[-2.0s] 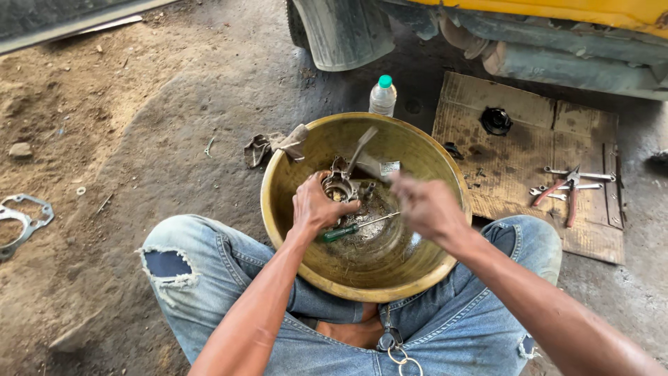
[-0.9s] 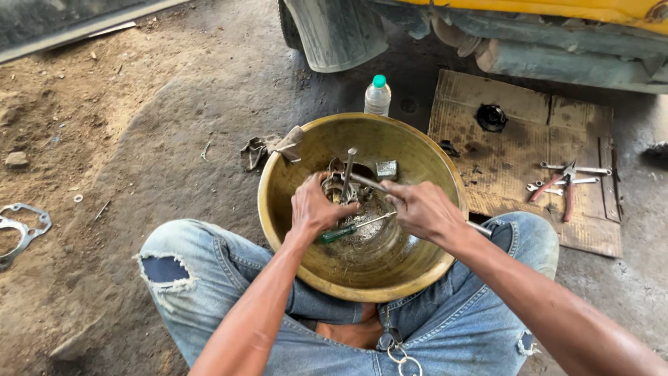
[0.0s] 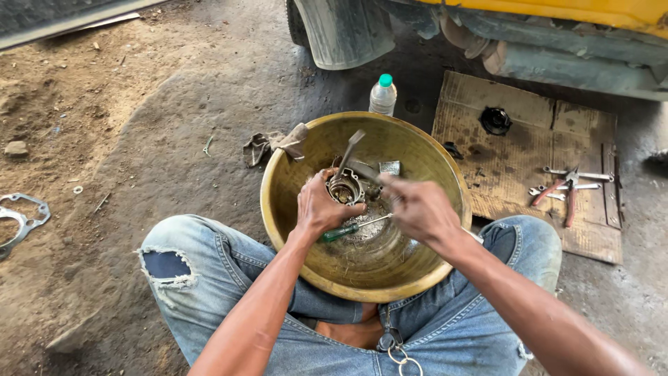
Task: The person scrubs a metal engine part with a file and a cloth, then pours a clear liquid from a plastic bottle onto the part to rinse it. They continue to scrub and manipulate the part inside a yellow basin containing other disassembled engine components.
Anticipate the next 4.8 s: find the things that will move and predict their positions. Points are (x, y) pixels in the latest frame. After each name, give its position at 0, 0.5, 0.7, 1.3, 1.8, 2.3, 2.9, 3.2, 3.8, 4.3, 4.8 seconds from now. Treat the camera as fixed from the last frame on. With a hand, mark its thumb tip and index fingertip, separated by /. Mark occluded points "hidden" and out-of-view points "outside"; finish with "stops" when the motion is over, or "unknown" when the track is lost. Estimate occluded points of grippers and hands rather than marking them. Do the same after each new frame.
metal T-handle socket wrench: (378, 180) hidden (410, 162) (394, 190) (418, 161) (424, 177) (422, 166) (429, 160) (421, 164) (428, 168) (426, 151)
right hand: (398, 191)/(386, 181) (397, 178)/(377, 171) (400, 179)/(393, 162) (401, 178)/(391, 173) (399, 172)/(391, 160) (393, 183)/(383, 168) (404, 184)/(391, 170) (404, 176)/(394, 171) (404, 188)/(391, 180) (403, 186)/(392, 168) (405, 165)/(397, 166)

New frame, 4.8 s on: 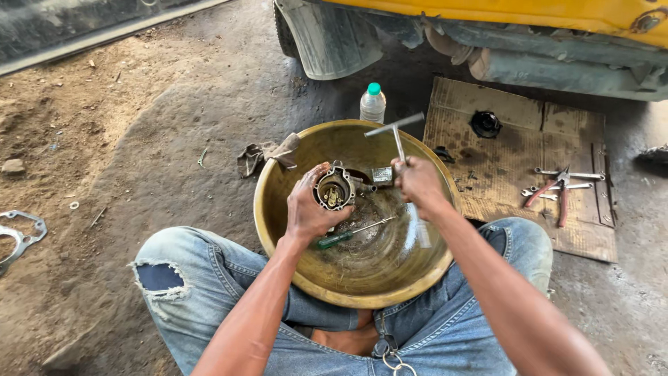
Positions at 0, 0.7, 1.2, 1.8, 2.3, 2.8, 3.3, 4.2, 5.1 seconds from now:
metal T-handle socket wrench: (402, 157) (371, 211) stops
green-handled screwdriver: (352, 233) (347, 233) (419, 218) (376, 154) (401, 175) (404, 183) (394, 169) (382, 174) (380, 174)
round metal engine housing: (333, 191) (336, 191) (337, 203) (355, 226) (339, 230) (342, 228) (357, 222) stops
left hand: (349, 206)/(324, 165) (351, 205)/(328, 162) (350, 221)/(327, 185) (368, 244)/(346, 207) (329, 252)/(348, 219) (343, 251)/(329, 204) (364, 248)/(338, 214) (365, 246)/(342, 203) (364, 247)/(340, 207)
right hand: (398, 168)/(391, 169) (371, 226)/(361, 223) (434, 199)/(435, 206) (400, 170)/(391, 176) (390, 184)/(388, 172) (405, 149)/(390, 158) (405, 125)/(392, 132) (402, 133)/(390, 140) (389, 131)/(384, 136)

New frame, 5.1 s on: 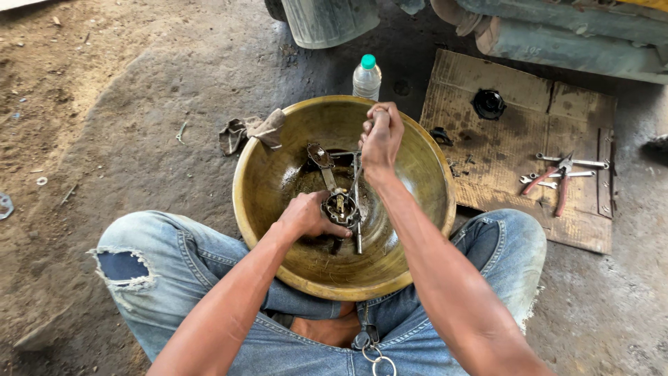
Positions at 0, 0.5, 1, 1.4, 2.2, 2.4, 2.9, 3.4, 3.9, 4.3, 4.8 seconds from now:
right hand: (377, 113)/(372, 119) (382, 117)/(377, 123) (375, 114)/(366, 123) (370, 115)/(361, 124) (376, 121)/(366, 130) (370, 122)/(360, 132) (364, 121)/(364, 138) (352, 137)/(361, 124) (355, 153)/(358, 131) (346, 153)/(345, 120) (354, 150)/(347, 114)

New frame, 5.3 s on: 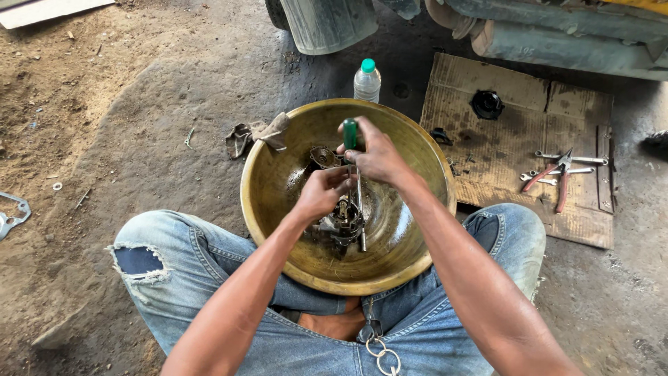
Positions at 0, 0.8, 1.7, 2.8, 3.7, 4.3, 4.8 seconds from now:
green-handled screwdriver: (350, 155) (352, 165) (343, 161) (354, 164) (338, 159) (353, 162) (376, 149)
left hand: (352, 184)/(353, 170) (347, 191)/(342, 161) (348, 196)/(337, 168) (346, 195)/(341, 162) (340, 196)/(339, 193) (344, 198)/(346, 186) (339, 208)/(345, 182)
right hand: (347, 153)/(340, 128) (343, 180)/(344, 167) (348, 180)/(344, 168) (345, 183)/(349, 169) (348, 184)/(343, 171) (353, 183)/(344, 171) (362, 171)/(362, 164)

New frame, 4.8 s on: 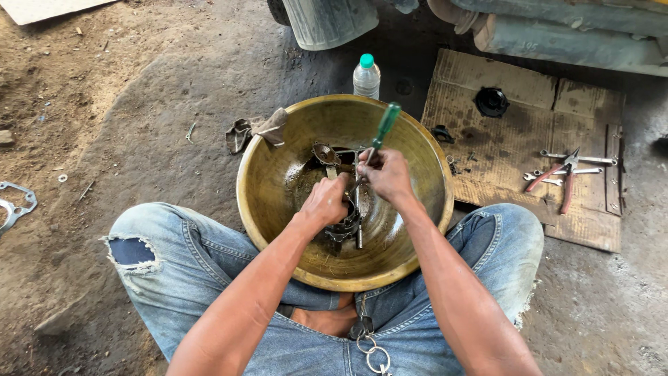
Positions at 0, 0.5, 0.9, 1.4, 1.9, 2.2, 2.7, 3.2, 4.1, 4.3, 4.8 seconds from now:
green-handled screwdriver: (376, 146) (400, 136) (389, 148) (360, 161) (351, 161) (345, 149) (347, 149) (347, 151) (346, 154) (347, 162) (345, 155)
left hand: (338, 205)/(344, 179) (326, 176)/(323, 146) (326, 217)/(318, 191) (330, 227)/(327, 191) (329, 225)/(330, 191) (329, 225)/(332, 188) (330, 225)/(335, 188) (330, 224)/(330, 190) (351, 241)/(331, 194) stops
right hand: (361, 168)/(362, 161) (381, 158)/(381, 147) (372, 157)/(381, 137) (351, 167)/(351, 157) (340, 171)/(342, 158) (331, 137)/(346, 117) (349, 108)/(341, 108) (349, 113)/(342, 114) (353, 111)/(344, 125) (356, 112)/(349, 129) (348, 110)/(346, 124)

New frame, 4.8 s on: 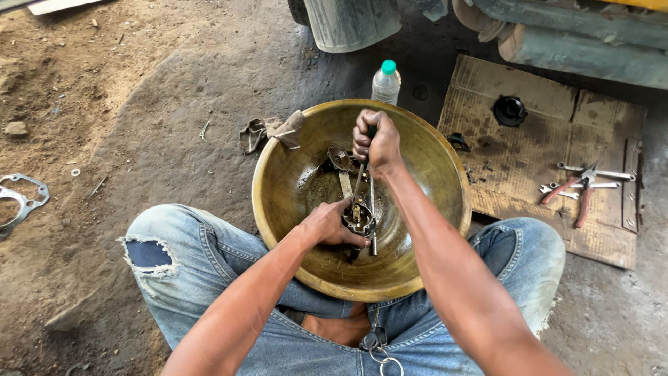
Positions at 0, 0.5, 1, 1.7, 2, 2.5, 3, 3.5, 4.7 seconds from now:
left hand: (365, 247)/(345, 198) (364, 246)/(349, 197) (364, 248)/(347, 197) (361, 246)/(342, 195) (359, 184)/(363, 175) (357, 187)/(346, 186) (355, 186)/(354, 184) (356, 196)/(354, 191) (354, 198)/(356, 193)
right hand: (369, 114)/(367, 128) (358, 149)/(365, 119) (362, 150)/(358, 123) (354, 140)/(345, 116) (348, 144)/(340, 119) (343, 160)/(356, 100) (350, 175)/(353, 163) (348, 182)/(349, 166) (355, 185)/(354, 175)

